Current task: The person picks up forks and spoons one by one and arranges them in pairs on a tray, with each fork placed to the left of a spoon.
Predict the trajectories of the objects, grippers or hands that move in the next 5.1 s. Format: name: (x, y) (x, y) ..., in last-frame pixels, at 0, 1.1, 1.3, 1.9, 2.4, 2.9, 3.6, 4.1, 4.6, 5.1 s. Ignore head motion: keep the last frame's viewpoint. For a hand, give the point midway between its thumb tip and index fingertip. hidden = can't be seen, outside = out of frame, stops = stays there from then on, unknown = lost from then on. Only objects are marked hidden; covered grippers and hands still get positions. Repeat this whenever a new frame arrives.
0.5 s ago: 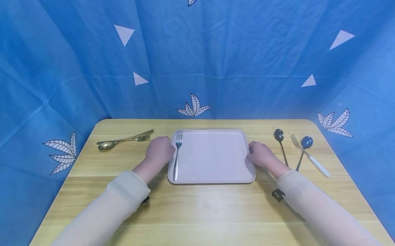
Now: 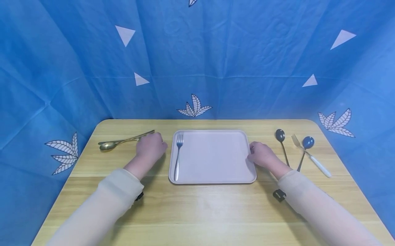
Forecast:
left hand: (157, 147) (143, 141) (140, 139) (134, 136) (128, 137) (130, 138) (128, 140) stops

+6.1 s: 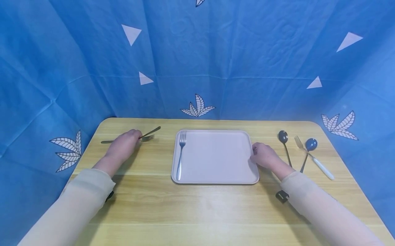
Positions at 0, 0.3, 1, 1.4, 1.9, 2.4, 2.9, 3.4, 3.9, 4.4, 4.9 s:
gold spoon: (136, 140) (137, 141) (148, 139) (151, 142) (156, 148) (159, 153) (160, 156) stops
left hand: (136, 139) (136, 140) (142, 141) (145, 144) (150, 148) (153, 153) (156, 158) (155, 158) (154, 158) (155, 156) (158, 149)

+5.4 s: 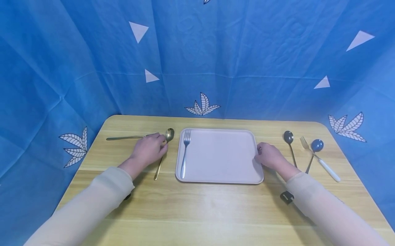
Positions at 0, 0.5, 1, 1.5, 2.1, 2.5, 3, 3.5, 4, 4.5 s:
gold spoon: (163, 154) (163, 154) (164, 154) (162, 154) (162, 154) (163, 154) (166, 151) (172, 151) (180, 152) (186, 152)
left hand: (162, 145) (162, 147) (163, 149) (160, 148) (160, 150) (160, 150) (162, 147) (168, 147) (176, 148) (183, 148)

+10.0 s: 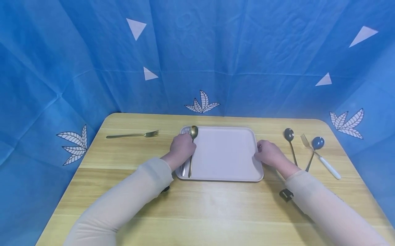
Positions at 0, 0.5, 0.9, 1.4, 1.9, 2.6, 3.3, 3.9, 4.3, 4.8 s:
left hand: (187, 147) (187, 146) (185, 148) (181, 143) (175, 141) (160, 138) (150, 133) (140, 134) (138, 135) (137, 136)

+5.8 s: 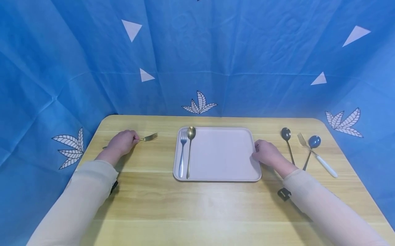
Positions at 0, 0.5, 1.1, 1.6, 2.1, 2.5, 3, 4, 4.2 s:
gold fork: (131, 141) (133, 144) (137, 146) (140, 147) (146, 147) (150, 147) (156, 146) (163, 147) (166, 147)
left hand: (134, 141) (137, 143) (140, 145) (143, 145) (149, 145) (151, 143) (156, 142) (165, 141) (167, 141)

